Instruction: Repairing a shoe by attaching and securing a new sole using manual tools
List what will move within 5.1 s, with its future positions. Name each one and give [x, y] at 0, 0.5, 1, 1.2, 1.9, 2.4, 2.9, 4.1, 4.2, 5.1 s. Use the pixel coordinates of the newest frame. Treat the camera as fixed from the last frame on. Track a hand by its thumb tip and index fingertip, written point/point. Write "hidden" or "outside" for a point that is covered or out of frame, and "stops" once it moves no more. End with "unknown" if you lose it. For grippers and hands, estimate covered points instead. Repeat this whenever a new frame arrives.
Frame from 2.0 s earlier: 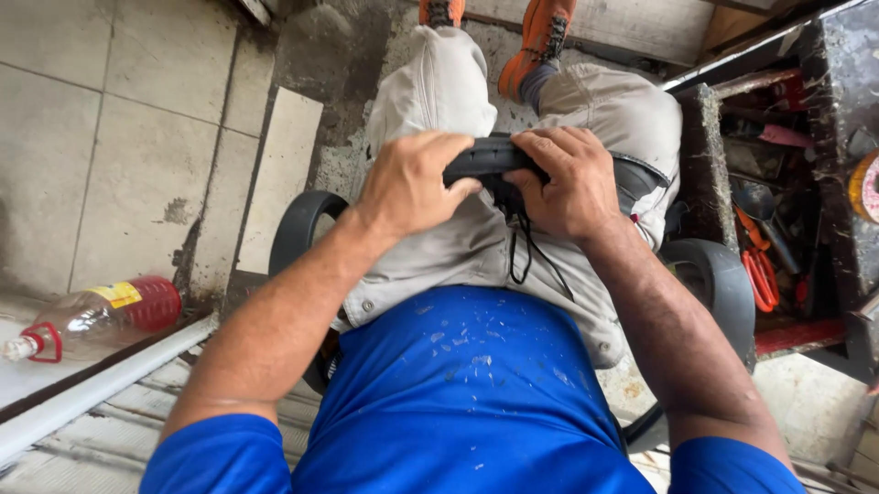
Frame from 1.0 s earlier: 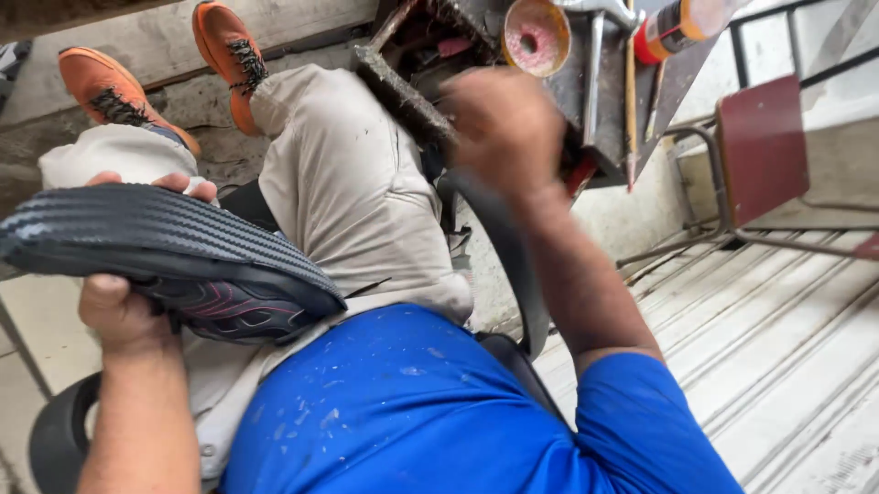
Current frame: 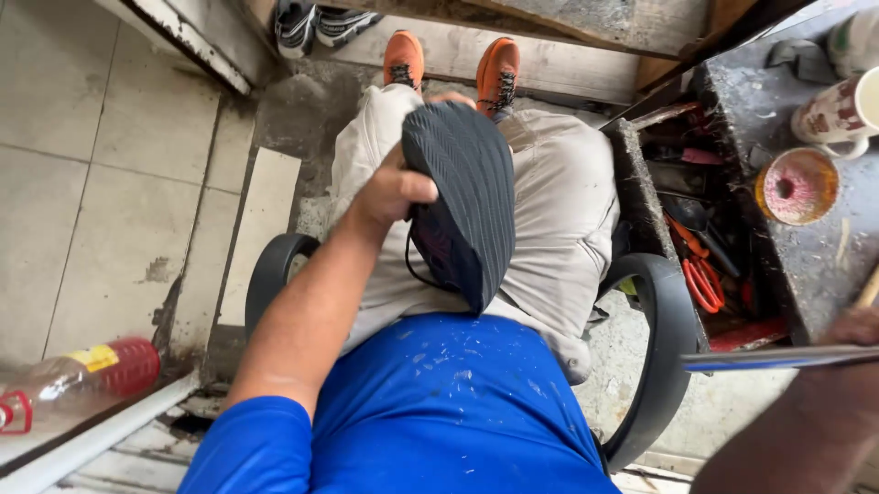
black sneaker with ribbed sole: [461, 203] [483, 266] [468, 275] [435, 283] [440, 284] [444, 288] [457, 317] [515, 291] [511, 267] [434, 222]
metal cobbler's hammer: [797, 232] [617, 269] [693, 390] [647, 376] [631, 401] [626, 413] [612, 441] [698, 395] [737, 345] [467, 267]
left hand: [435, 192]/[468, 107] [489, 344]/[515, 203] [561, 407]/[635, 338] [550, 362]/[583, 321] [539, 391]/[568, 344] [551, 387]/[573, 347] [555, 373]/[574, 349] [612, 265]/[628, 256] [618, 208]/[636, 206] [455, 149]/[484, 134]

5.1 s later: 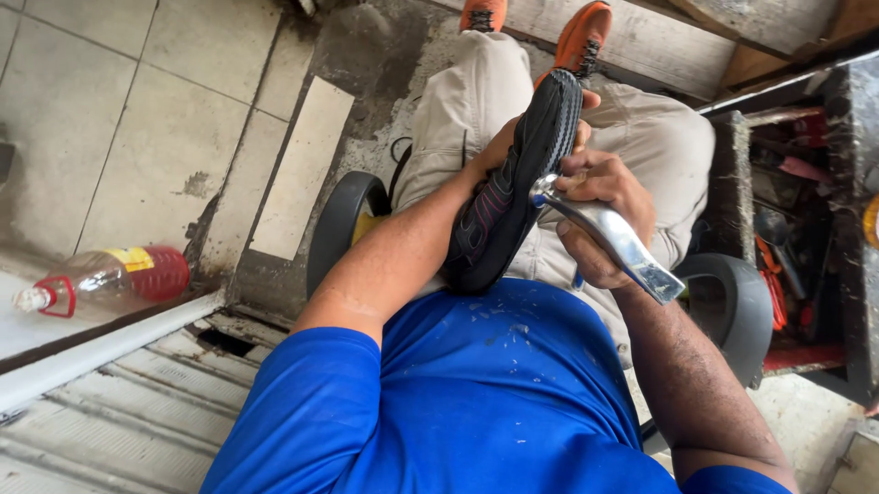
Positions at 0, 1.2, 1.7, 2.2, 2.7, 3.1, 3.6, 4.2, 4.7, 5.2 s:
black sneaker with ribbed sole: [515, 185] [472, 157] [542, 197] [548, 218] [549, 212] [547, 215] [569, 201] [594, 191] stops
metal cobbler's hammer: [602, 236] [559, 265] [643, 244] [655, 285] [616, 347] [631, 317] [674, 275] [692, 301] [688, 250] [683, 322]
left hand: [558, 113]/[590, 102] [442, 143]/[492, 155] [552, 207]/[552, 203] [569, 238]/[556, 217] [563, 233]/[561, 205] [461, 205]/[490, 189] [551, 258]/[573, 214] [596, 248]/[600, 243] [595, 239]/[599, 237] [602, 231]/[598, 235]
right hand: [559, 222]/[572, 196] [523, 272]/[514, 253] [632, 239]/[630, 212] [628, 289]/[631, 259] [572, 333]/[574, 311] [595, 317]/[599, 292] [651, 268]/[652, 241] [663, 296]/[675, 274] [682, 243]/[675, 220] [650, 317]/[665, 292]

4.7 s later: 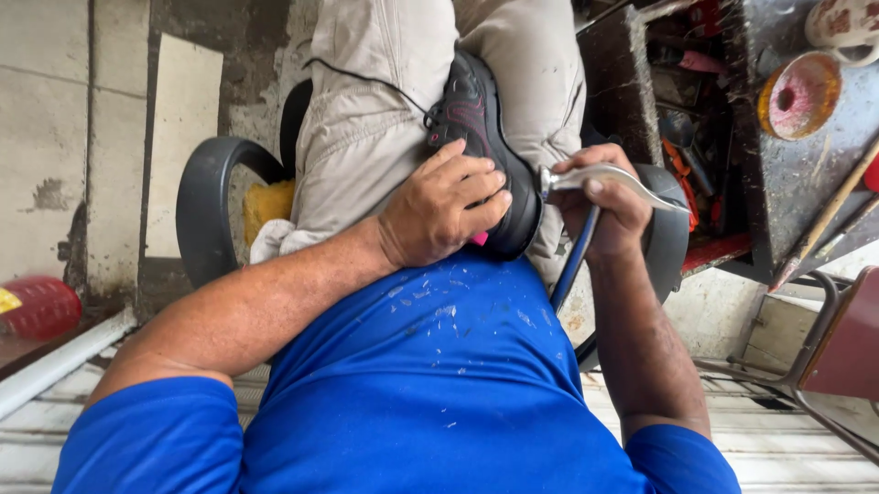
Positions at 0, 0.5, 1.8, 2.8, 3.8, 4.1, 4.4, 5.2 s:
black sneaker with ribbed sole: [488, 148] [487, 151] [507, 150] [558, 224] [525, 209] [563, 206] [504, 143] [475, 137]
metal cobbler's hammer: [597, 195] [597, 276] [643, 179] [713, 272] [729, 259] [833, 198] [648, 119] [557, 85]
left hand: [499, 206]/[503, 202] [504, 195]/[503, 199] [560, 142]/[570, 43] [576, 263]/[600, 212] [587, 298]/[595, 289] [634, 193]/[637, 98] [539, 40]/outside [479, 21]/[489, 19]
right hand: [591, 189]/[582, 165] [565, 278]/[577, 248] [630, 176]/[650, 142] [705, 275]/[723, 232] [726, 261]/[703, 221] [813, 205]/[814, 140] [627, 111]/[628, 76] [534, 72]/[533, 50]

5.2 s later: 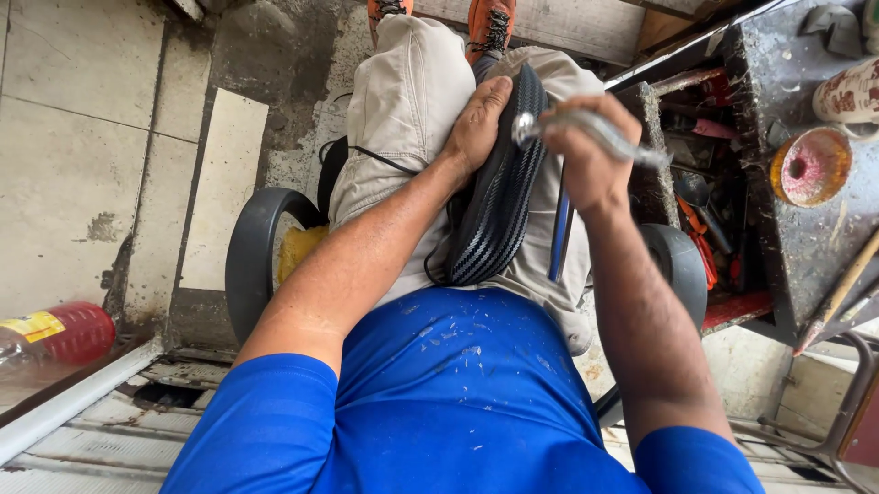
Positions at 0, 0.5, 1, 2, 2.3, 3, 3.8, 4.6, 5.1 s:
black sneaker with ribbed sole: [497, 181] [519, 178] [522, 180] [516, 198] [503, 194] [508, 182] [510, 181] [502, 190] [507, 205]
metal cobbler's hammer: [577, 140] [608, 218] [654, 99] [613, 86] [575, 177] [573, 212] [636, 114] [574, 155] [613, 204]
left hand: [504, 80]/[512, 77] [544, 112]/[542, 81] [548, 120]/[550, 84] [518, 87]/[538, 107] [520, 82]/[540, 106] [529, 80]/[544, 98] [534, 104]/[535, 90] [509, 85]/[532, 99] [519, 120]/[487, 101]
right hand: [555, 129]/[554, 109] [575, 199]/[588, 175] [635, 85]/[621, 71] [567, 109]/[555, 87] [531, 178]/[526, 155] [536, 202]/[543, 183] [621, 100]/[614, 82] [527, 160]/[521, 144] [601, 202]/[595, 175]

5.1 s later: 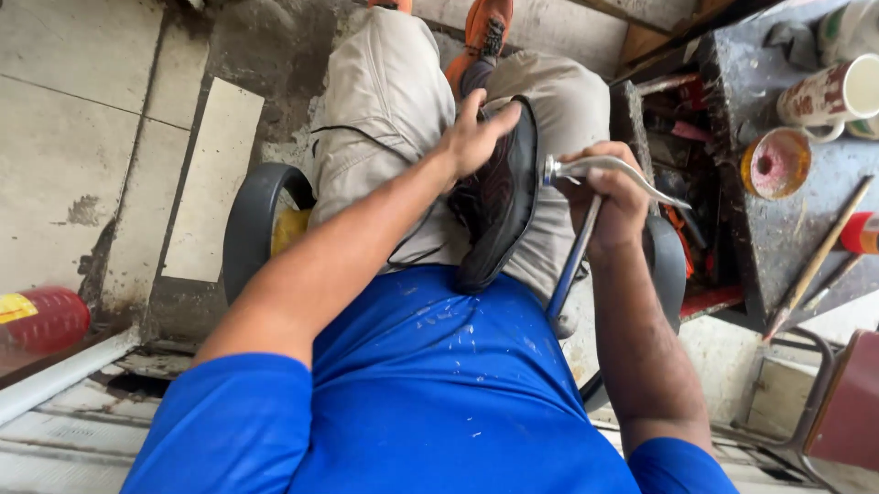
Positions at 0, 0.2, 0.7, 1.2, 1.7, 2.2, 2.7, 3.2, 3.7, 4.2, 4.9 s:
black sneaker with ribbed sole: [500, 192] [489, 191] [485, 189] [488, 178] [502, 195] [511, 192] [508, 191] [508, 192] [510, 190] [537, 200] [550, 162]
metal cobbler's hammer: [600, 185] [572, 186] [574, 222] [523, 315] [582, 276] [638, 333] [616, 348] [615, 369] [629, 327] [683, 294] [662, 214]
left hand: [516, 107]/[484, 95] [503, 167]/[496, 142] [501, 187]/[506, 159] [502, 183]/[504, 157] [489, 250]/[531, 211] [552, 297]/[575, 264] [547, 298]/[583, 264] [555, 294]/[582, 258] [568, 281]/[592, 239] [606, 242]/[624, 201] [607, 174]/[648, 135]
right hand: [590, 183]/[584, 160] [570, 170]/[560, 155] [542, 228]/[545, 199] [491, 298]/[494, 280] [559, 282]/[559, 254] [612, 325]/[625, 306] [590, 327]/[603, 309] [588, 343]/[595, 327] [607, 307]/[619, 293] [664, 286]/[675, 263] [669, 206]/[674, 185]

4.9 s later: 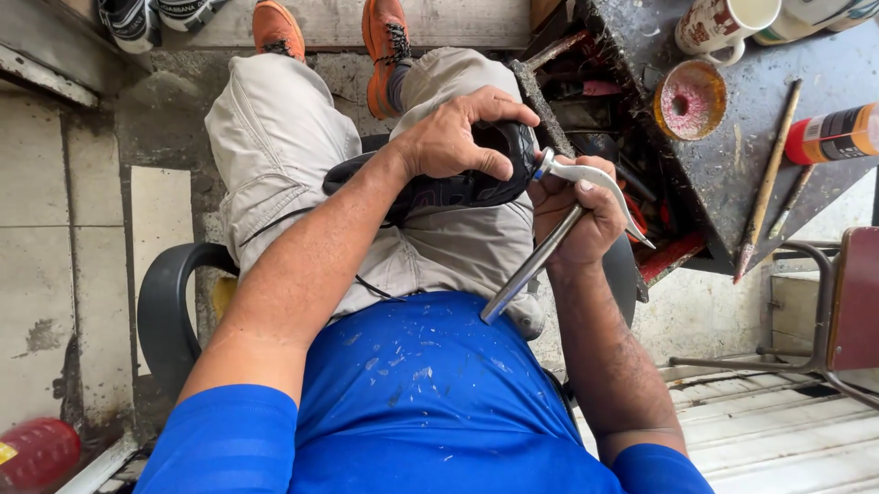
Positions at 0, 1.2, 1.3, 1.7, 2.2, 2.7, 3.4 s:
black sneaker with ribbed sole: [446, 178] [407, 224] [384, 257] [371, 308] [378, 326] [382, 343] [386, 348]
metal cobbler's hammer: [577, 199] [606, 209] [599, 235] [571, 292] [574, 303] [574, 305] [555, 329]
left hand: [507, 175]/[536, 123] [501, 165]/[523, 106] [486, 198]/[507, 150] [479, 266]/[491, 242] [495, 302]/[505, 273] [491, 334]/[502, 307] [482, 359]/[484, 326]
right hand: [581, 190]/[581, 166] [610, 203]/[606, 147] [591, 235]/[590, 179] [518, 304]/[523, 265] [548, 313]/[552, 273] [544, 323]/[542, 288] [508, 338]/[490, 318]

